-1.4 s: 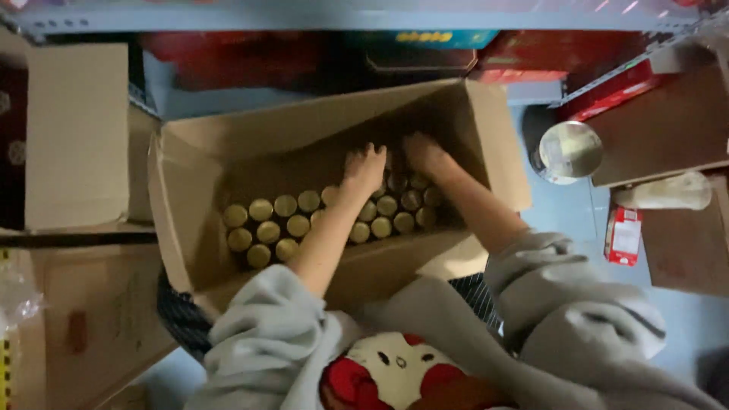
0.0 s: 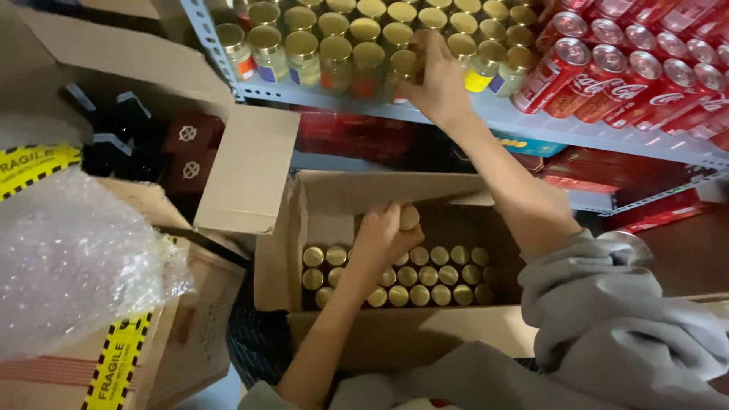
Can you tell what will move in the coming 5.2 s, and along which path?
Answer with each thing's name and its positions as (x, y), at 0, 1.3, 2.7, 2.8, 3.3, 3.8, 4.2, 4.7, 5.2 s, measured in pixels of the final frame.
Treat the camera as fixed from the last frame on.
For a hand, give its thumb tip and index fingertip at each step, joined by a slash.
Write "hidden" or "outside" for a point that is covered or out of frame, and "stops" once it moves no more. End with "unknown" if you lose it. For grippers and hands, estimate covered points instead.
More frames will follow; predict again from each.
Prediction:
gold-lidded jar with red label: (403, 75) (394, 52) stops
gold-lidded jar with yellow label: (406, 222) (414, 60) (417, 69) stops
gold-lidded jar with pale label: hidden hidden (438, 265) (439, 261) (464, 196) (460, 66) (457, 71) (460, 67) (459, 60)
gold-lidded jar with red label: hidden hidden (468, 262) (471, 258) (495, 193) (497, 81) (487, 77) (486, 73) (488, 66)
left hand: (418, 233)/(406, 210) (456, 74)/(461, 61) (461, 250)/(453, 253) (458, 254)/(452, 257) (497, 207)/(483, 184) (493, 65)/(483, 52) (484, 64)/(486, 54) (491, 59)/(485, 48) (477, 88)/(469, 54)
right hand: (398, 81)/(415, 44) (516, 221)/(513, 210) (461, 261)/(464, 254) (462, 259)/(467, 254) (517, 196)/(515, 191) (514, 80)/(536, 58) (500, 74)/(522, 59) (513, 78)/(525, 54) (515, 113)/(537, 87)

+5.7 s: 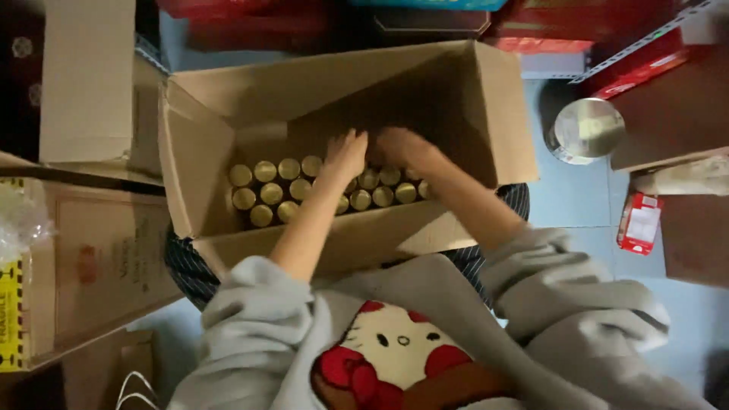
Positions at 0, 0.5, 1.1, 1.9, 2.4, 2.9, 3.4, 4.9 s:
gold-lidded jar with blue label: hidden (348, 160) outside outside outside hidden hidden hidden
gold-lidded jar with yellow label: hidden (380, 153) outside outside outside hidden hidden hidden
gold-lidded glass jar: hidden hidden hidden hidden hidden hidden (363, 150) (352, 86)
gold-lidded jar with red label: hidden hidden hidden hidden hidden hidden (391, 155) (384, 94)
left hand: (359, 160)/(363, 141) (351, 137)/(351, 145) outside outside outside (353, 77)/(354, 72) (372, 135)/(369, 129) (361, 103)/(357, 75)
right hand: (378, 154)/(378, 147) (369, 145)/(370, 131) outside outside outside (355, 81)/(342, 54) (382, 149)/(386, 145) (386, 100)/(385, 89)

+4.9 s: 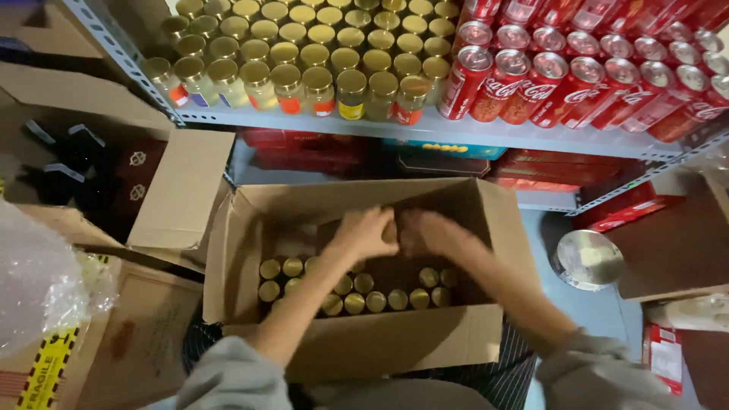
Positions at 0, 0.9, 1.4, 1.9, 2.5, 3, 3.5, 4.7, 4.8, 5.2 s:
gold-lidded glass jar: (387, 232) outside outside hidden hidden hidden outside stops
gold-lidded jar with red label: (412, 236) outside outside hidden hidden hidden outside stops
gold-lidded jar with red label: hidden hidden hidden hidden (357, 277) (364, 257) (356, 12) hidden hidden hidden
gold-lidded jar with red label: hidden hidden hidden hidden (404, 309) (399, 281) (411, 16) hidden hidden hidden
left hand: (394, 247)/(391, 221) outside outside (366, 211)/(380, 182) (363, 273)/(364, 271) (370, 269)/(373, 241) (365, 17)/outside (365, 100)/(349, 70) unknown
right hand: (414, 242)/(413, 231) outside outside unknown

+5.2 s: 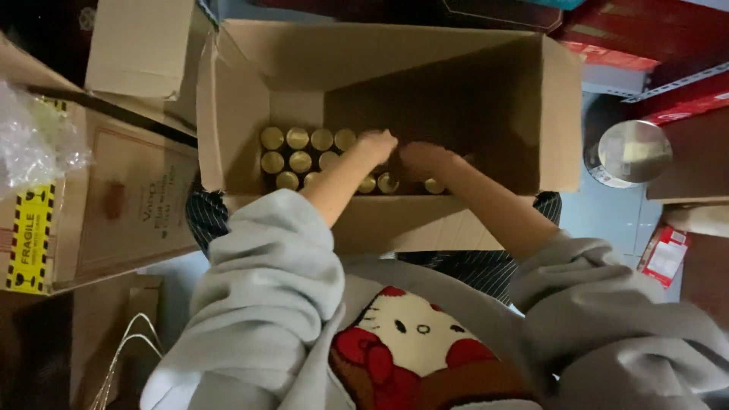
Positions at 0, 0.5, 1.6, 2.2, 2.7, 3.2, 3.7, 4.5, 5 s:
gold-lidded jar with red label: (380, 155) (368, 157) outside outside stops
gold-lidded jar with red label: (387, 182) (377, 177) outside outside hidden hidden hidden outside outside
gold-lidded jar with blue label: hidden hidden hidden hidden hidden (346, 128) (355, 124) outside outside
gold-lidded jar with red label: hidden hidden hidden hidden hidden (368, 151) (370, 154) outside outside
left hand: (379, 150)/(387, 147) (368, 155)/(369, 159) outside outside (344, 103)/(357, 89) (353, 124)/(352, 125) (364, 126)/(358, 116) outside outside
right hand: (396, 179)/(410, 174) (364, 198)/(387, 180) outside outside (373, 119)/(368, 94) (373, 155)/(358, 141) (351, 170)/(361, 156) outside outside

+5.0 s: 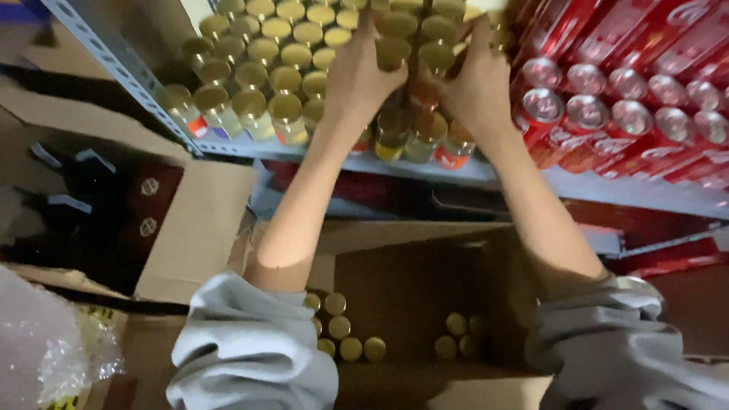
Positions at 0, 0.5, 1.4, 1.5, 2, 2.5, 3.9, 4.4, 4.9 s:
gold-lidded jar with yellow label: hidden hidden (334, 307) (336, 296) (316, 92) outside hidden hidden hidden
gold-lidded glass jar: (375, 348) (375, 348) (371, 352) (376, 343) (454, 125) outside hidden hidden hidden
gold-lidded jar with red label: hidden hidden hidden hidden (344, 332) (344, 332) (344, 332) (335, 326) (353, 315)
gold-lidded jar with red label: hidden hidden hidden hidden (460, 333) (460, 333) (460, 333) (454, 319) (456, 313)
left hand: (406, 59)/(388, 22) (401, 202)/(392, 203) (346, 312)/(339, 291) (351, 306)/(344, 272) (324, 92)/(329, 61) outside (373, 169)/(377, 165) (339, 334)/(337, 319) (360, 322)/(358, 292)
right hand: (420, 60)/(462, 33) (432, 210)/(432, 213) (362, 359)/(358, 342) (368, 353)/(364, 334) (463, 137)/(444, 96) outside (474, 179)/(462, 175) (455, 320)/(467, 315) (445, 315)/(445, 306)

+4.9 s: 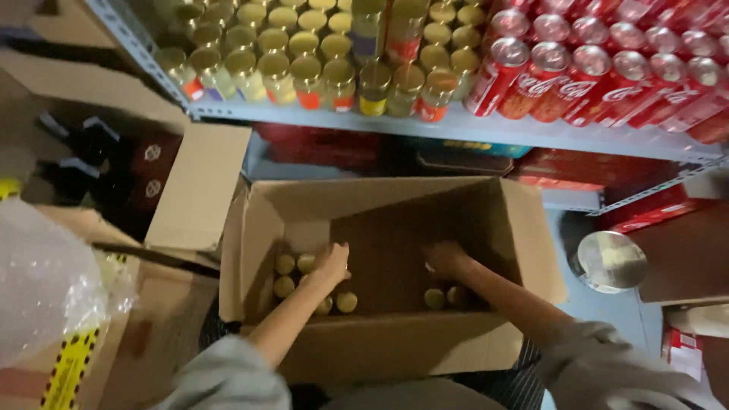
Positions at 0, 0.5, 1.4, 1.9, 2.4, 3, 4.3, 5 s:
gold-lidded jar with red label: (338, 266) outside outside hidden hidden hidden hidden hidden
gold-lidded jar with red label: (437, 264) outside outside hidden hidden outside hidden hidden
gold-lidded glass jar: (306, 264) (306, 264) hidden hidden (303, 254) (309, 166) outside hidden
gold-lidded jar with blue label: hidden (452, 269) hidden hidden (465, 257) (463, 199) outside hidden
left hand: (347, 276)/(344, 250) outside outside (327, 31)/(330, 26) (321, 250)/(319, 245) (322, 184)/(315, 162) outside (323, 122)/(329, 133)
right hand: (427, 266)/(427, 259) (468, 25)/outside outside (459, 32)/(469, 33) (456, 252)/(458, 255) (461, 224)/(466, 197) outside (429, 179)/(418, 164)

